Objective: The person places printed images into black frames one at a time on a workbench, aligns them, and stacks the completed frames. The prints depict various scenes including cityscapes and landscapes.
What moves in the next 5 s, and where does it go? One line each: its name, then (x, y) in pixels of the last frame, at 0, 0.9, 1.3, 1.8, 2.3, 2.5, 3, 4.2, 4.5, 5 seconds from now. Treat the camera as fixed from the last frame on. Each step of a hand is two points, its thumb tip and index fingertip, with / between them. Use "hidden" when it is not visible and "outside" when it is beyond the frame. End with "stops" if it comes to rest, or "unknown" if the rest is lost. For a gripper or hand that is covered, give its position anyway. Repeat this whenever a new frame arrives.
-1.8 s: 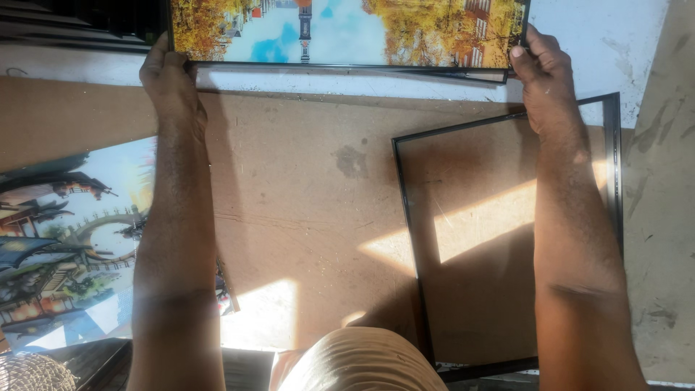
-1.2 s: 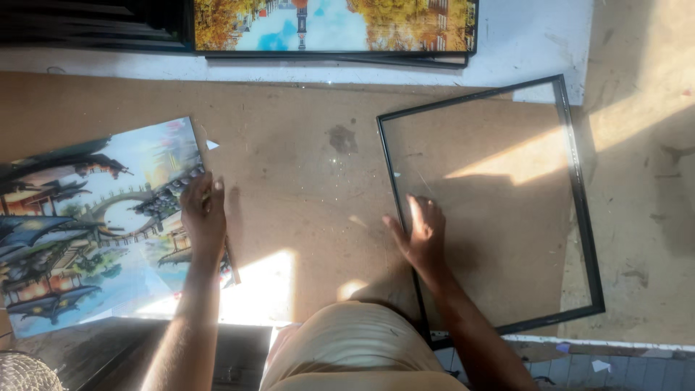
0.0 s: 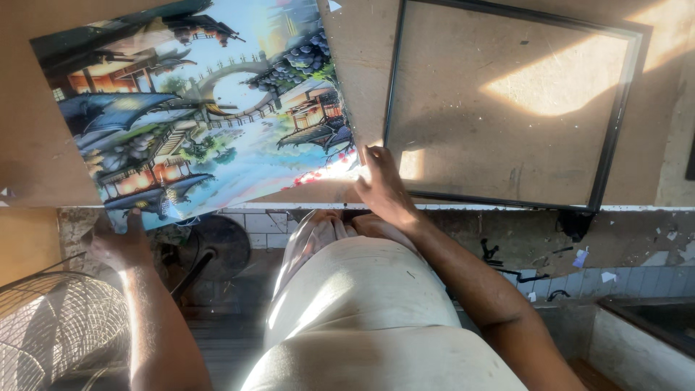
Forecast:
pagoda and bridge print: (201, 109) (218, 107) (213, 111) (375, 89) (397, 104) (396, 106) (396, 103) (414, 112) (427, 108) (422, 114)
black picture frame: (508, 103) (508, 103) (508, 103) (508, 103) (508, 103) (508, 103) (430, 99) (437, 111) (448, 107) (441, 112)
left hand: (139, 217)/(119, 220) (157, 207)/(127, 225) (105, 192)/(104, 193) (271, 145)/(257, 120) (306, 154)/(292, 136) (303, 160)/(289, 142) (302, 161)/(286, 146) (297, 200)/(303, 187) (311, 195)/(317, 180) (311, 196)/(310, 187)
right hand: (358, 181)/(366, 145) (345, 140)/(362, 137) (350, 133)/(346, 99) (504, 182)/(525, 156) (525, 179)/(544, 155) (527, 179)/(547, 156) (526, 180)/(544, 155) (555, 216)/(545, 207) (568, 213)/(558, 204) (557, 209)/(551, 202)

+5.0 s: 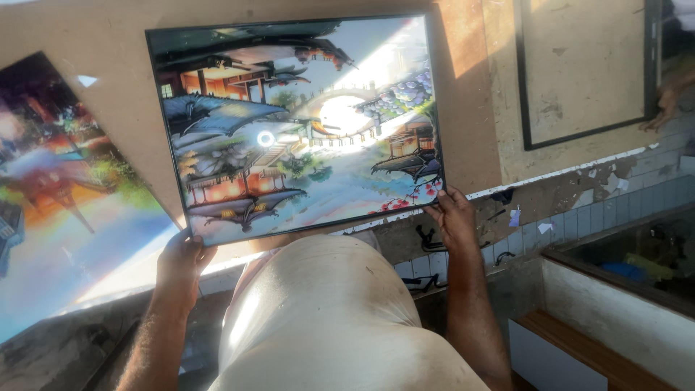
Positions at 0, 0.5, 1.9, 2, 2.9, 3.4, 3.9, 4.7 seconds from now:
pagoda and bridge print: (302, 128) (297, 119) (299, 97) (299, 101) (314, 115) (308, 127) (301, 121) (307, 123)
black picture frame: (302, 128) (291, 121) (297, 118) (297, 120) (314, 115) (310, 121) (307, 119) (312, 122)
left hand: (199, 239)/(201, 228) (201, 210)/(194, 207) (114, 33)/(118, 34) (126, 34)/(130, 34) (225, 239)/(213, 237) (228, 244)/(210, 236) (327, 225)/(315, 188) (270, 217)/(229, 203)
right hand: (441, 190)/(437, 185) (437, 171)/(444, 169) outside outside (447, 176)/(451, 169) (441, 175)/(450, 156) (287, 68)/(289, 19) (379, 143)/(407, 106)

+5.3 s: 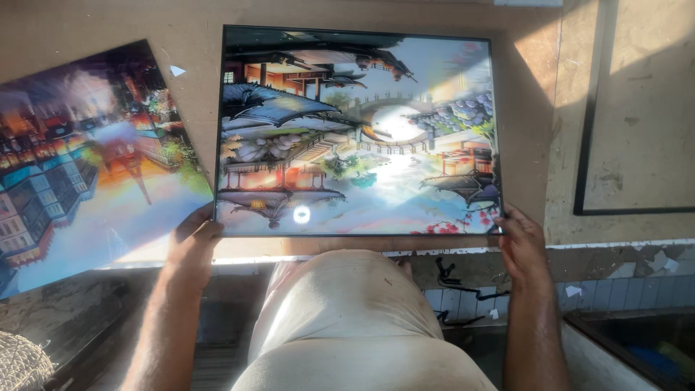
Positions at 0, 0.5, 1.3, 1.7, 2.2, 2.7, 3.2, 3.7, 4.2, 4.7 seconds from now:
pagoda and bridge print: (358, 133) (339, 6) outside outside outside hidden hidden hidden hidden hidden
black picture frame: (358, 133) (351, 27) outside outside outside outside hidden hidden hidden hidden
Eiffel Tower cityscape print: (92, 168) (92, 168) (92, 168) (92, 168) (92, 168) (92, 168) (92, 168) (92, 168) (136, 145) (143, 149)
black picture frame: (646, 109) (646, 109) (646, 109) (646, 109) (646, 109) (598, 105) (436, 135) (398, 141) (426, 148) (426, 148)
left hand: (221, 223)/(228, 203) (149, 82)/(148, 53) outside outside (200, 112)/(173, 90) (200, 197)/(177, 182) (222, 234)/(206, 222) (178, 231)/(157, 221) (51, 256)/(33, 250) (69, 253)/(55, 255)
right hand: (498, 217)/(496, 202) (503, 128)/(506, 109) outside outside (491, 108)/(520, 96) (503, 184)/(518, 174) (436, 252)/(436, 240) (461, 237)/(459, 221) (274, 219)/(282, 192) (279, 200)/(294, 186)

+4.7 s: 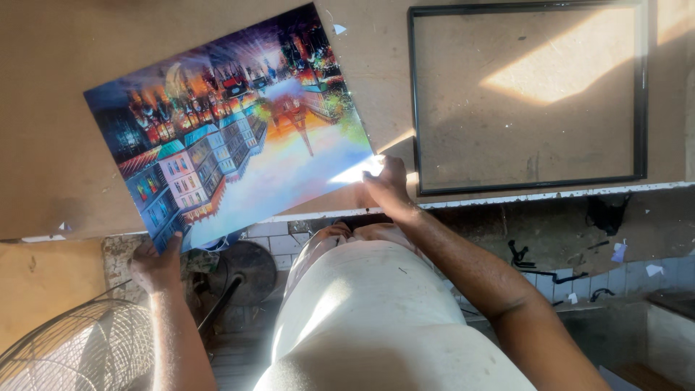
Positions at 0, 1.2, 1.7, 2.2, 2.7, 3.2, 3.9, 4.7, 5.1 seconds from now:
Eiffel Tower cityscape print: (231, 130) (235, 120) (231, 116) (241, 120) (246, 117) (249, 118) (243, 106) (292, 108) (369, 109)
left hand: (178, 234)/(165, 237) (197, 230)/(152, 242) (174, 231)/(159, 238) (158, 240)/(159, 242) (160, 241)/(160, 243) (163, 239)/(163, 241) (165, 232)/(163, 236) (174, 192)/(165, 170) (260, 175)/(247, 149)
right hand: (364, 170)/(377, 155) (371, 162)/(387, 154) (375, 162)/(384, 154) (385, 152)/(389, 152) (392, 154)/(391, 152) (391, 151)/(391, 152) (393, 144)/(389, 146) (444, 174)/(449, 147) (502, 193)/(505, 175)

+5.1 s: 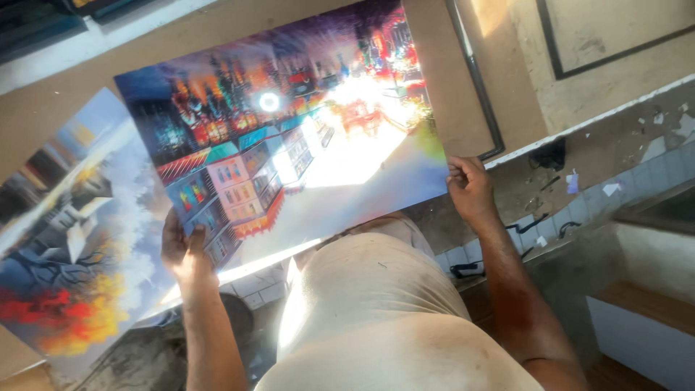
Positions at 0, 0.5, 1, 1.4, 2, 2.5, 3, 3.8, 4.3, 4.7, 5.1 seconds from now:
Eiffel Tower cityscape print: (291, 133) (310, 138) (317, 137) (327, 143) (328, 158) (339, 160) (339, 161) (321, 138) (341, 127) (329, 123) (327, 119)
black picture frame: (472, 76) (472, 76) (317, 135) (327, 142) (328, 156) (341, 155) (343, 153) (321, 138) (343, 128) (336, 126) (331, 120)
left hand: (201, 227)/(181, 205) (225, 226)/(207, 210) (240, 226)/(219, 208) (238, 260)/(220, 249) (248, 280)/(243, 270) (242, 282)/(242, 270) (237, 280)/(239, 263) (250, 263)/(241, 253) (192, 101)/(172, 102) (126, 111)/(129, 116) (143, 107)/(144, 99)
right hand: (449, 177)/(447, 160) (464, 172)/(461, 154) (466, 184)/(464, 157) (477, 192)/(485, 171) (471, 199)/(473, 186) (492, 181)/(490, 178) (485, 182)/(485, 171) (470, 174)/(478, 157) (425, 10)/outside outside outside

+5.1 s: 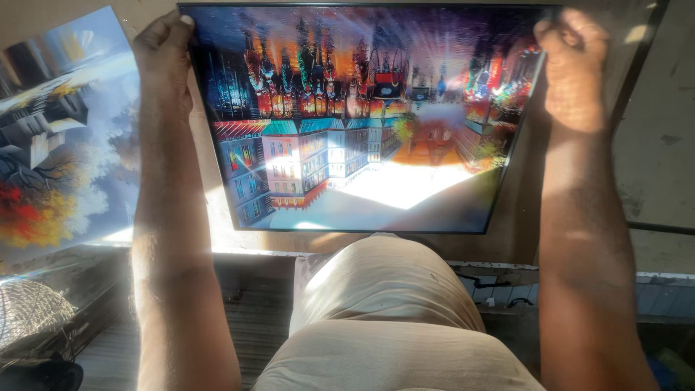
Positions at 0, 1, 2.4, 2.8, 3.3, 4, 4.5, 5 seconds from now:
Eiffel Tower cityscape print: (364, 122) (348, 133) (359, 120) (360, 115) outside outside outside outside
black picture frame: (364, 122) (348, 133) (359, 120) (360, 115) outside outside outside outside
left hand: (186, 26)/(190, 18) (230, 221)/(225, 212) (258, 213)/(224, 199) (215, 200)/(219, 178) (132, 30)/outside outside outside outside
right hand: (545, 28)/(568, 14) (471, 223)/(484, 213) (461, 186)/(503, 175) (492, 210)/(495, 192) (513, 86)/(518, 67) outside outside outside

